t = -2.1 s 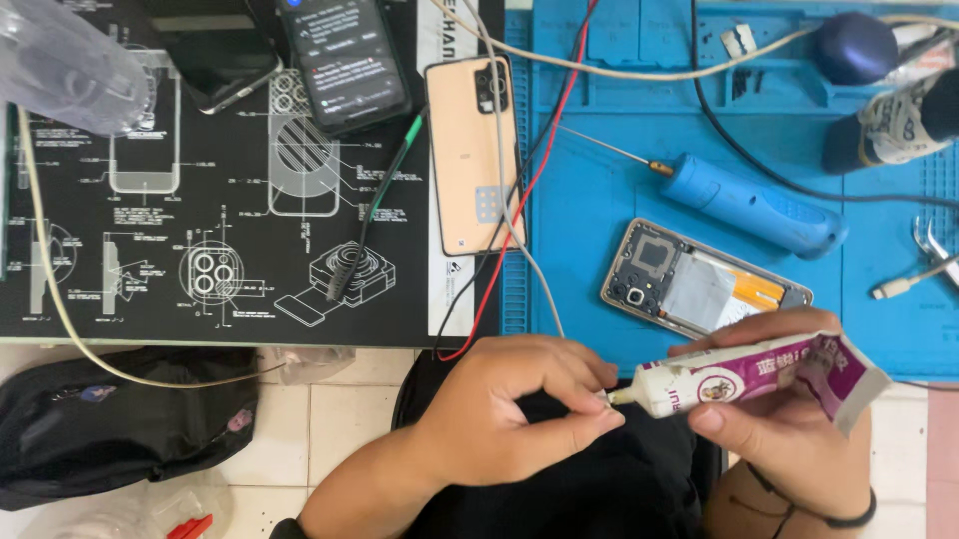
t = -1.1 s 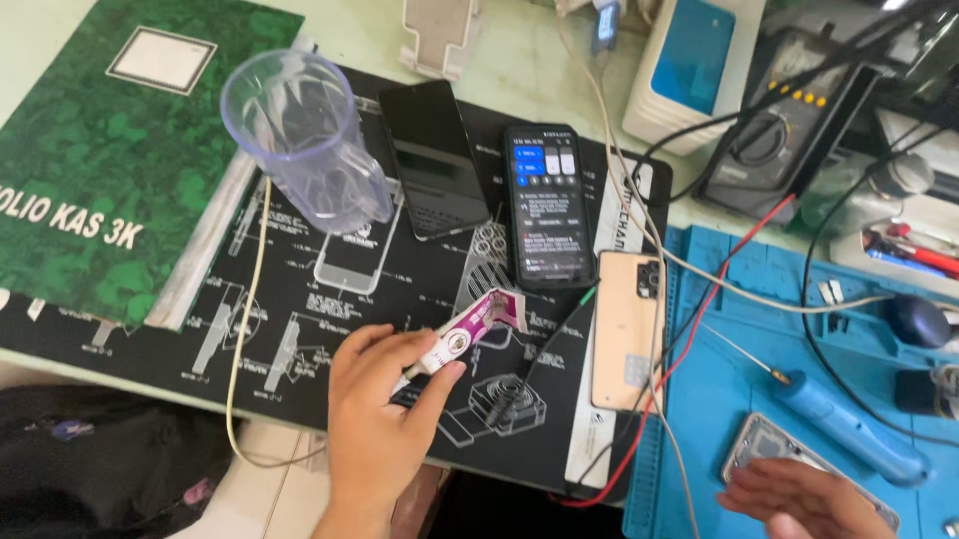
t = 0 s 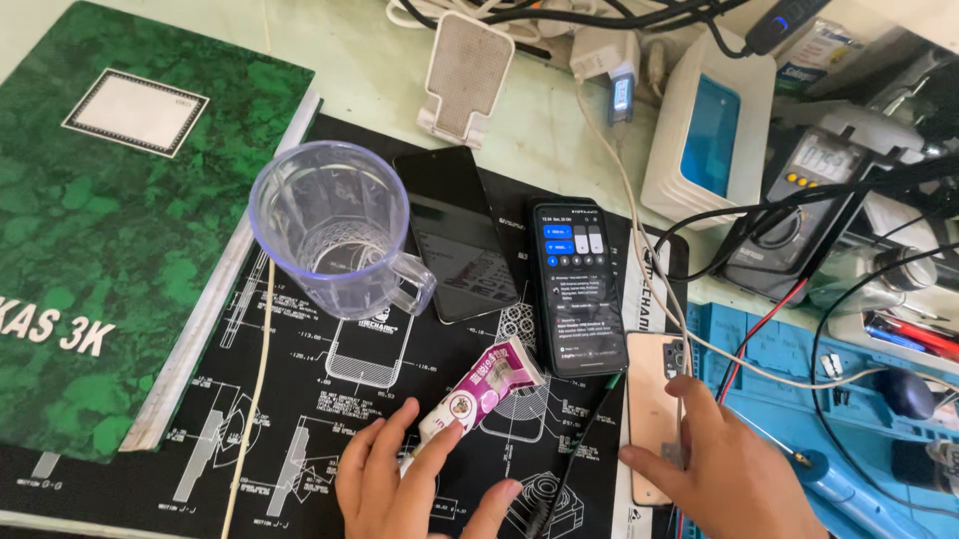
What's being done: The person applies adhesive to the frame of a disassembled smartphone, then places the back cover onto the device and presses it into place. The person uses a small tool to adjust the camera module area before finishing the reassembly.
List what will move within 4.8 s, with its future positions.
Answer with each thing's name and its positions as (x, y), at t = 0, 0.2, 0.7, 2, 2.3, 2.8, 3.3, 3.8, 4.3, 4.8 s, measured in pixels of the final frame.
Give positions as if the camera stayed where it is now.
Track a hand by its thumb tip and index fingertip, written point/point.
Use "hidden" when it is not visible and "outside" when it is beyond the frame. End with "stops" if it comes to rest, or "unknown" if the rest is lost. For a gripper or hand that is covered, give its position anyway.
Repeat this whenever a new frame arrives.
purple and white glue tube: (477, 395) (476, 395) (477, 393) (469, 386) (469, 384) (450, 397) stops
peach phone back cover: (658, 416) (664, 417) (666, 412) (704, 388) (787, 415) outside outside outside outside outside
left hand: (505, 487)/(451, 434) (510, 488)/(457, 434) (508, 491)/(453, 440) (487, 471)/(435, 422) (479, 468)/(428, 425) (417, 476)/(378, 461) outside outside outside outside
right hand: (630, 456)/(677, 391) (669, 440)/(671, 400) (640, 486)/(688, 429) (686, 427)/(707, 408) (795, 428)/(772, 384) outside outside outside outside outside

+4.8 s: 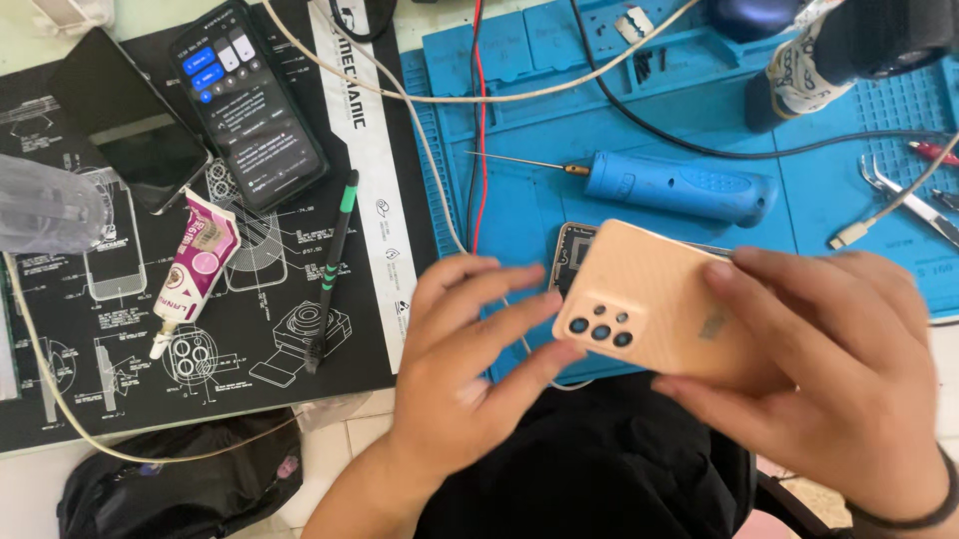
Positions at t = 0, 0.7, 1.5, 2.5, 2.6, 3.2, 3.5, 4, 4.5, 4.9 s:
peach phone back cover: (674, 308) (647, 285) (658, 292) (674, 287) (672, 284) (675, 297) (678, 305) (685, 308) (774, 313) (614, 377)
left hand: (569, 353)/(551, 299) (562, 321)/(549, 279) (571, 329)/(563, 294) (575, 339)/(566, 304) (573, 339)/(567, 303) (575, 337)/(566, 301) (575, 337)/(564, 301) (582, 352)/(553, 300) (574, 356)/(495, 226) (601, 364)/(578, 312)
right hand: (671, 376)/(722, 269) (649, 346)/(651, 257) (667, 356)/(667, 272) (637, 367)/(599, 329) (627, 361)/(593, 326) (693, 375)/(696, 292) (719, 386)/(711, 294) (719, 383)/(712, 296) (848, 310)/(711, 311) (723, 410)/(627, 369)

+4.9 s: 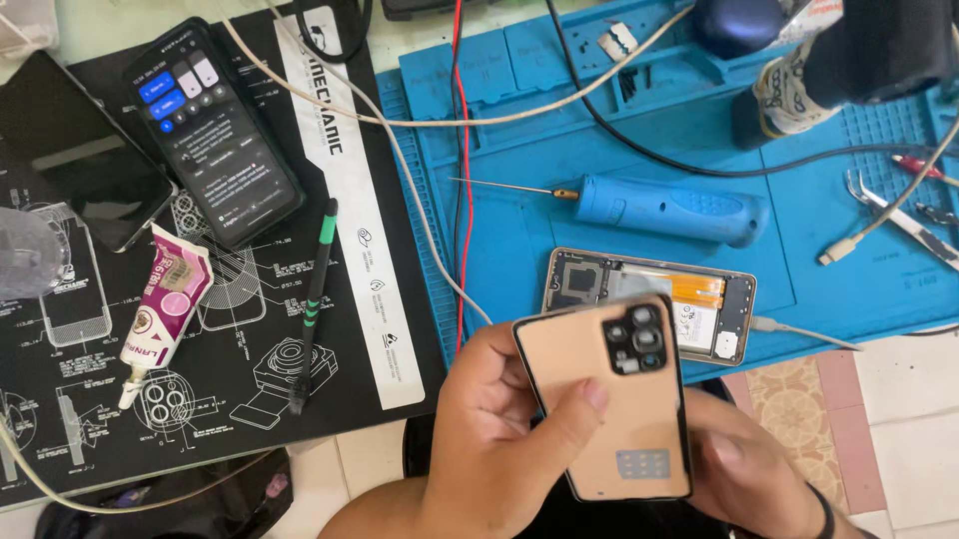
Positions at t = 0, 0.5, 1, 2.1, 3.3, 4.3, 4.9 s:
peach phone back cover: (605, 401) (546, 434) (500, 333) (486, 287) (636, 388) (646, 397) (607, 386)
left hand: (593, 395)/(568, 340) (534, 418)/(512, 368) (490, 332)/(470, 299) (485, 304)/(467, 272) (625, 390)/(590, 329) (634, 397)/(601, 338) (599, 380)/(565, 326)
right hand: (715, 429)/(617, 386) (795, 394)/(806, 375) outside outside (803, 332)/(808, 302) (808, 328)/(814, 315) outside

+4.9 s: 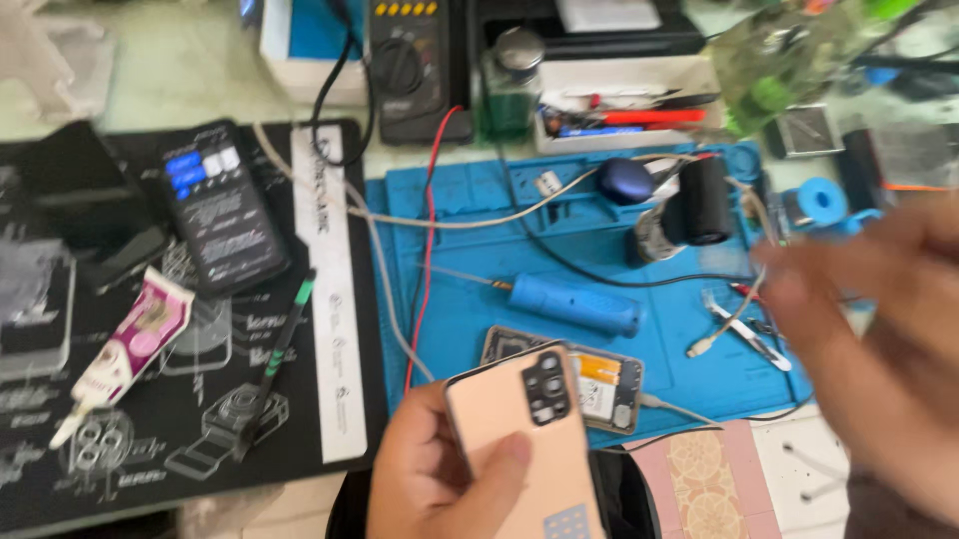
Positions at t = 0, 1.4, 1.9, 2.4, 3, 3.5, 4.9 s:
peach phone back cover: (521, 446) (503, 405) (531, 428) (601, 526) outside outside (559, 383)
left hand: (515, 439)/(491, 393) (494, 398)/(470, 358) (522, 430)/(496, 381) (583, 513)/(552, 460) (604, 533)/(577, 475) outside/(598, 491) (487, 412)/(480, 360)

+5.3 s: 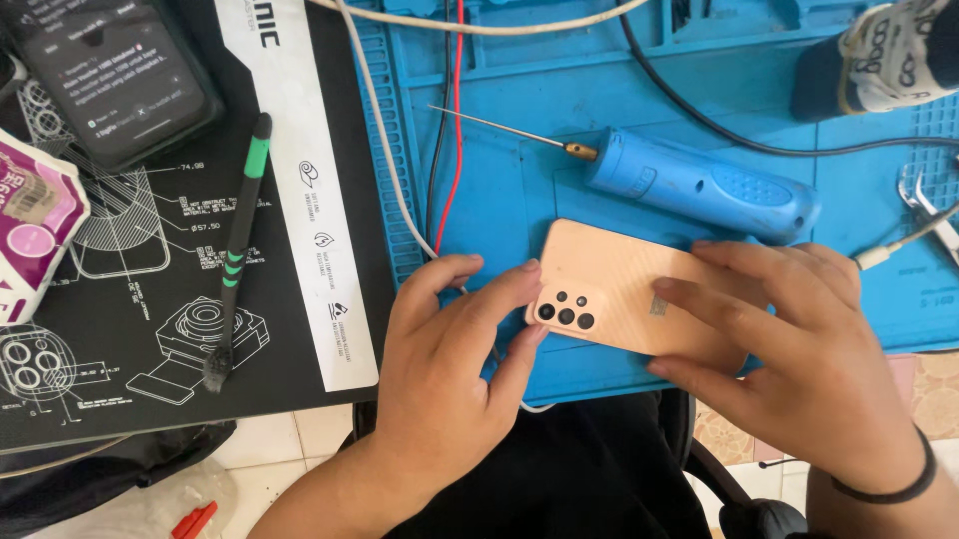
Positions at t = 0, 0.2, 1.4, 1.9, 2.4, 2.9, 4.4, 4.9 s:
peach phone back cover: (644, 296) (647, 297) (643, 294) (641, 294) (639, 296) (624, 290) hidden (719, 214)
left hand: (536, 327)/(532, 267) (540, 328)/(544, 271) (568, 356)/(604, 317) (603, 368)/(619, 296) (625, 367)/(633, 271) (625, 339)/(633, 256) (712, 231)/(726, 188) (703, 232)/(725, 181)
right hand: (664, 371)/(671, 294) (663, 374)/(673, 294) (674, 363)/(662, 324) (646, 361)/(639, 321) (645, 340)/(656, 281) (657, 348)/(696, 268) unknown

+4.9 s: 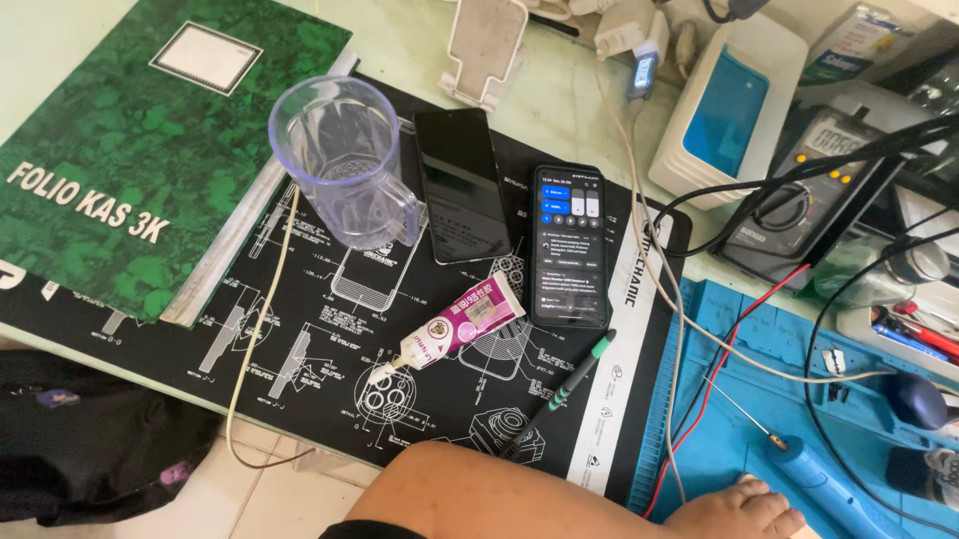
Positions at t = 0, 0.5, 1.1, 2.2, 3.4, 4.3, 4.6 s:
peach phone back cover: (806, 533) outside outside stops
dark bottle with black spray head: (926, 473) (926, 473) (926, 473) (926, 473) (945, 455) outside outside
left hand: outside/(814, 508) outside/(797, 532) outside outside outside stops

